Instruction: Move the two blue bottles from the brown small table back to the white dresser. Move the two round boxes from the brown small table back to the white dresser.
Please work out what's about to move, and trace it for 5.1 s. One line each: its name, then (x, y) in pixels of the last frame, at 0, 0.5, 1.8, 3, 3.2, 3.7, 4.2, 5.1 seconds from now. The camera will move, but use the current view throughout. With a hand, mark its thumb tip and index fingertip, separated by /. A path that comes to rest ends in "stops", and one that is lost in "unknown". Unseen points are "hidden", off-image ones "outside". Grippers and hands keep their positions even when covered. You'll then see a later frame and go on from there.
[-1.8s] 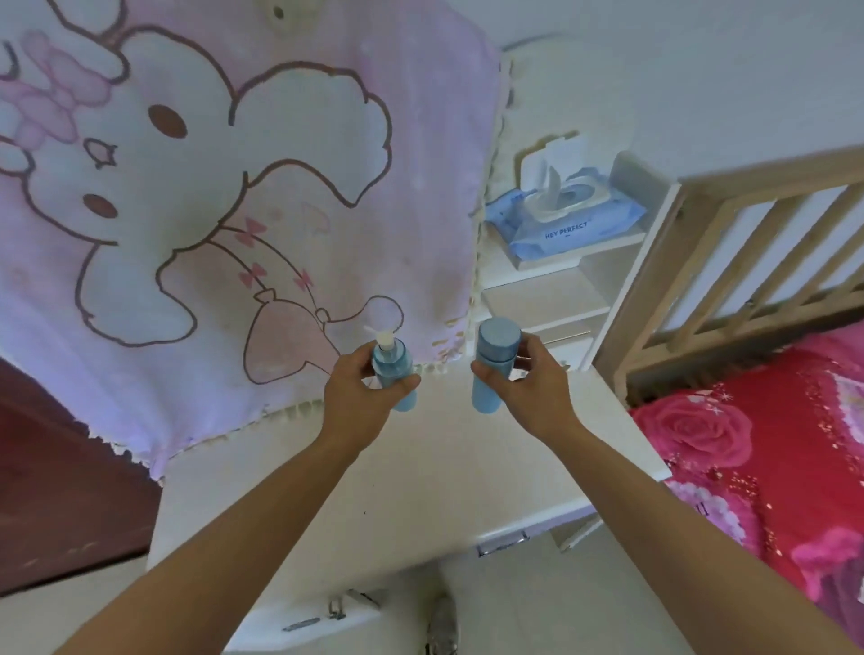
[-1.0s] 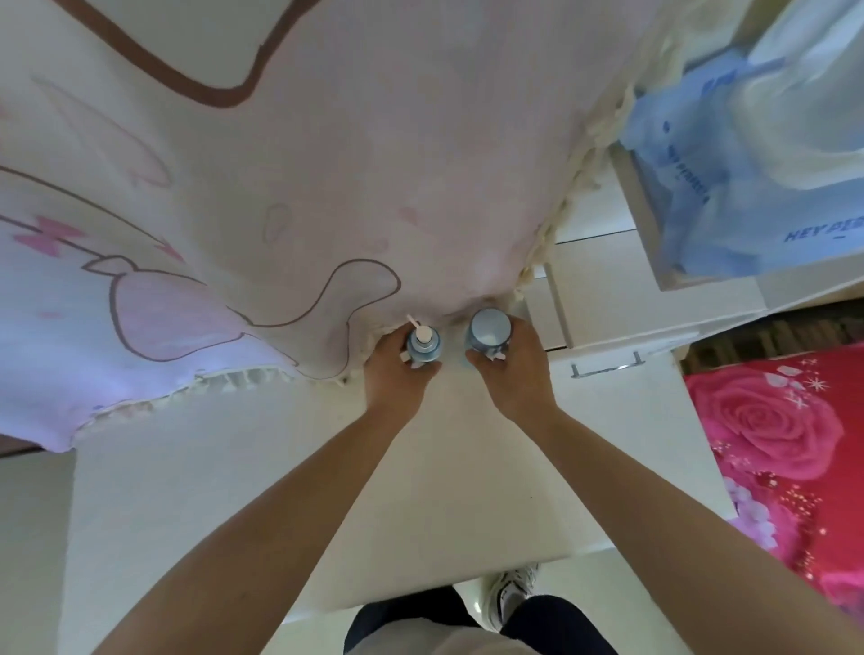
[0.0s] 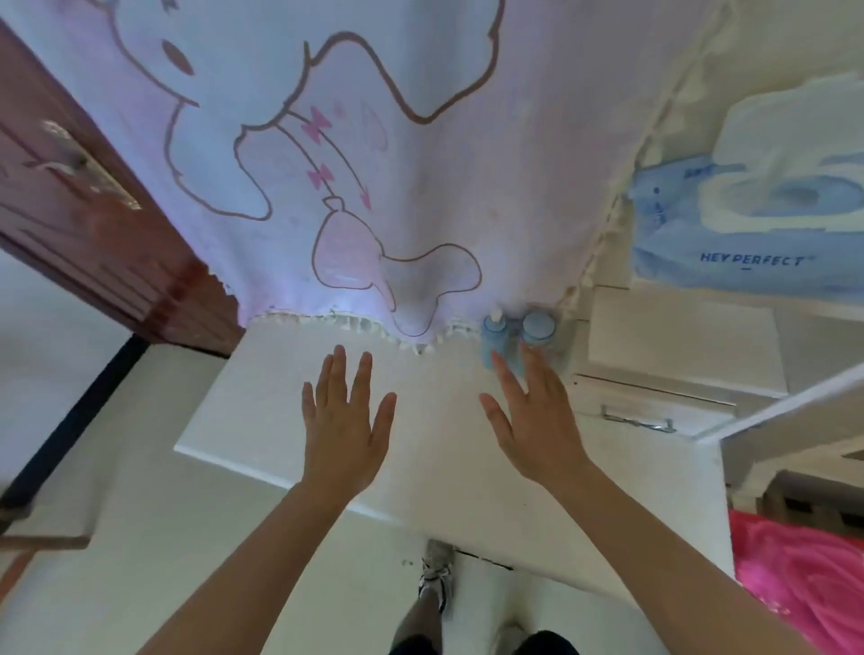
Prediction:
left hand: (388, 397)/(365, 359) outside outside outside outside outside outside outside
right hand: (487, 395)/(501, 352) (21, 554)/(15, 457) outside outside outside outside outside outside

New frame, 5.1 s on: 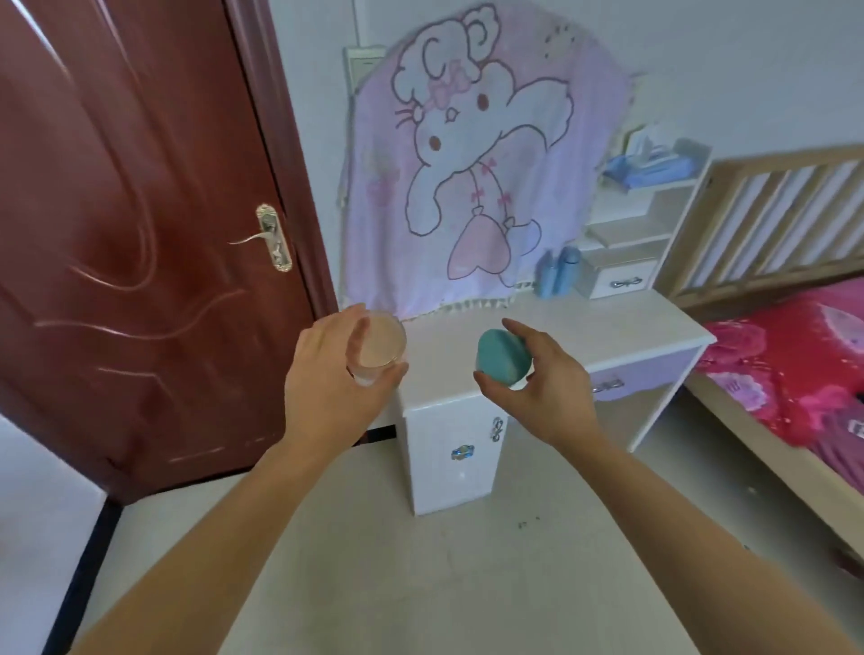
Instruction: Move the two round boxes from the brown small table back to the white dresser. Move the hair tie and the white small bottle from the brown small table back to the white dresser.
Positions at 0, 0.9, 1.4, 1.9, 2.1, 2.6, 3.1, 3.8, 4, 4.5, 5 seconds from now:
round pink box: (375, 344) (556, 243) (554, 275) (549, 294) (549, 303) stops
round teal box: (504, 357) (615, 269) (590, 286) (576, 307) (574, 315) (578, 299) stops
left hand: (403, 366)/(367, 311) (572, 251)/(556, 222) (567, 279)/(553, 264) (556, 299)/(549, 289) (555, 306)/(549, 298) (547, 276)/(534, 277) (505, 249)/(477, 245) (169, 647)/outside outside unknown
right hand: (479, 376)/(507, 322) (603, 258)/(623, 240) (591, 274)/(601, 263) (573, 290)/(582, 282) (570, 297)/(578, 288) (585, 268)/(584, 265) (519, 238)/(508, 226) (208, 483)/(140, 451) (53, 586)/outside outside unknown

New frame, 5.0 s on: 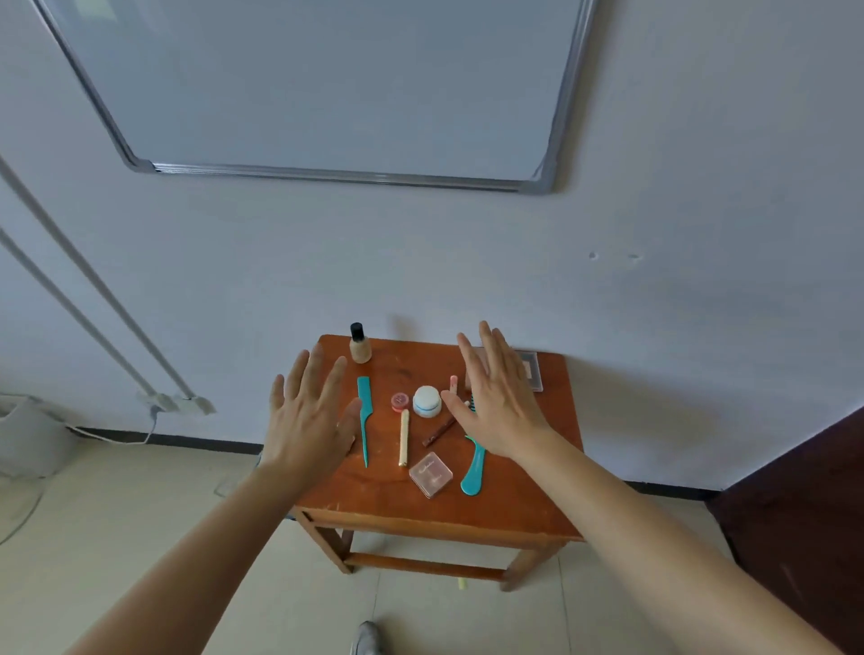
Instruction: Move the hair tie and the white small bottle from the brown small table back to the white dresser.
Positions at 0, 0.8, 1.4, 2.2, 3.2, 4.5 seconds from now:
beige scrunchie hair tie: (339, 437) (339, 428) (351, 337) (529, 305) hidden hidden
small white jar: (427, 401) (427, 401) (429, 337) (633, 389) hidden hidden
left hand: (361, 396)/(340, 352) (352, 447)/(340, 426) (352, 359)/(346, 348) (519, 334)/(523, 320) unknown
right hand: (445, 388)/(464, 330) (419, 416)/(418, 382) (426, 351)/(425, 321) (616, 401)/(637, 363) unknown

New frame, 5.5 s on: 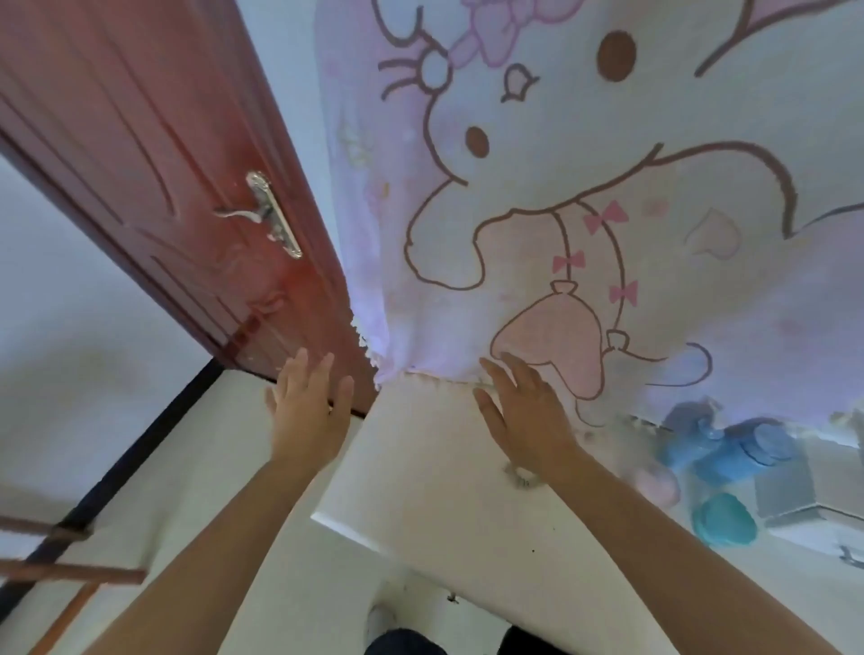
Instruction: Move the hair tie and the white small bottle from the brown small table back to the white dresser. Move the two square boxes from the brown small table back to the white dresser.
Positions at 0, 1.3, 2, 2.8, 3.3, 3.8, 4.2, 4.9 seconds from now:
left hand: (345, 382)/(329, 360) outside outside outside outside outside outside outside
right hand: (481, 389)/(486, 357) outside outside outside outside outside outside outside

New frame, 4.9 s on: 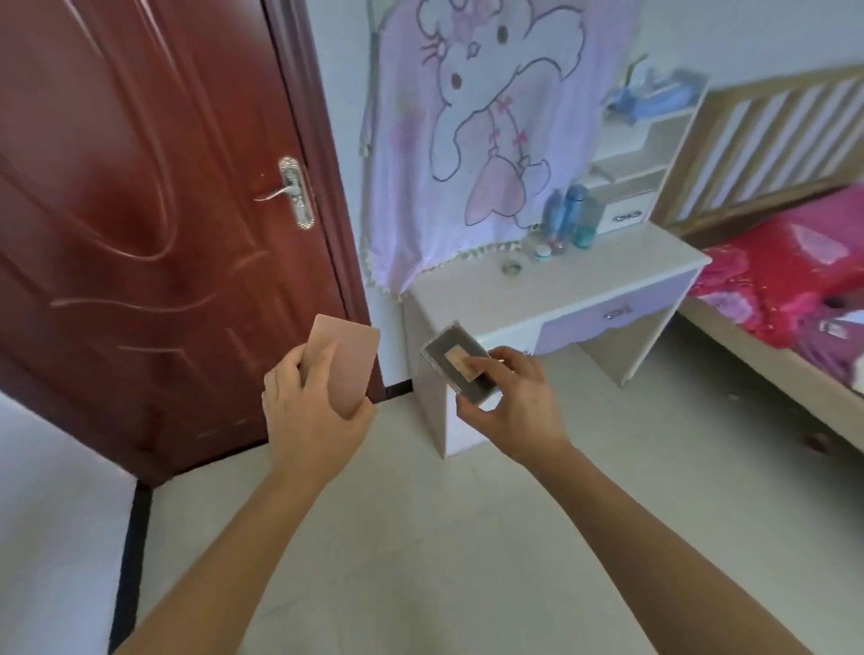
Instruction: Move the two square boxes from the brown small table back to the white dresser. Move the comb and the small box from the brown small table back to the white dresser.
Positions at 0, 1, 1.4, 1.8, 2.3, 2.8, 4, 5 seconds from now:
pink rectangular box: (340, 363) (582, 202) (569, 212) (522, 238) (479, 270) stops
dark rectangular box with label: (462, 363) (656, 214) (634, 211) (564, 226) (509, 252) (507, 251) hidden hidden
left hand: (363, 402)/(331, 344) (594, 217)/(587, 182) (585, 219)/(572, 194) (543, 239)/(521, 219) (498, 267)/(477, 257) (492, 265)/(472, 259) (658, 391)/(643, 413) unknown
right hand: (464, 401)/(470, 367) (656, 226)/(664, 212) (639, 216)/(640, 208) (577, 225)/(571, 220) (520, 249)/(511, 245) (524, 252)/(510, 244) (527, 318)/(488, 294) outside

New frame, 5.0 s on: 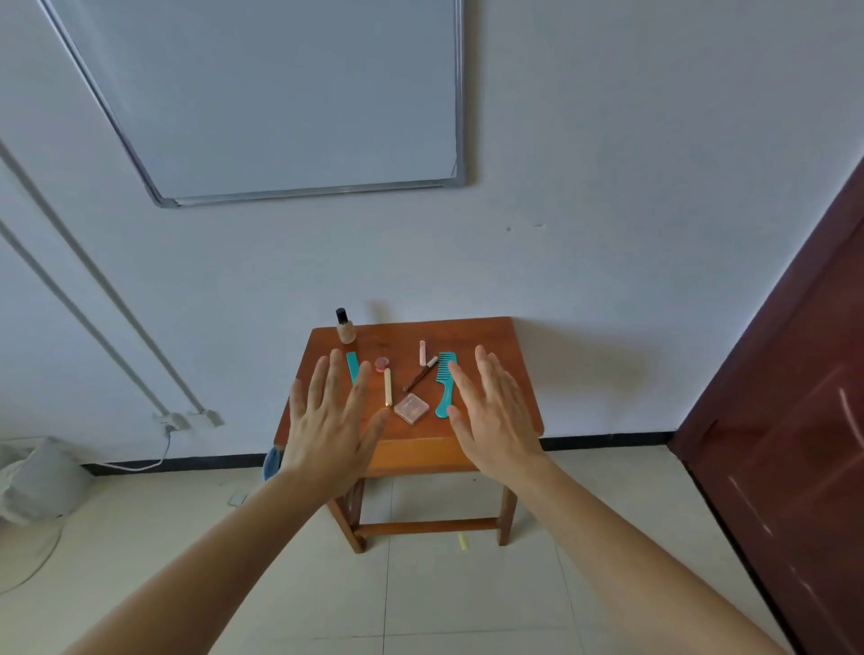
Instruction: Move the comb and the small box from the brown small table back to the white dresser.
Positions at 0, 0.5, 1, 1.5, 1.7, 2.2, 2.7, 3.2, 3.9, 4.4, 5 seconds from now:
teal tail comb: (355, 370) (355, 370) (355, 370) (356, 384) (353, 386) (374, 319) (438, 313) (570, 456) hidden hidden hidden
small clear pink square box: (410, 408) (410, 408) (410, 408) (406, 406) (405, 405) (427, 347) (496, 367) outside hidden hidden hidden
left hand: (385, 404)/(362, 353) (361, 360)/(347, 338) (365, 378)/(358, 354) (349, 406)/(360, 378) (347, 401)/(356, 378) (359, 336)/(367, 321) (427, 316)/(437, 308) (551, 451)/(566, 447) unknown
right hand: (449, 402)/(457, 357) (414, 373)/(419, 340) (404, 397)/(415, 376) (400, 409)/(410, 391) (400, 409)/(409, 389) (417, 356)/(426, 331) (479, 366)/(502, 345) (558, 652)/(621, 639) unknown

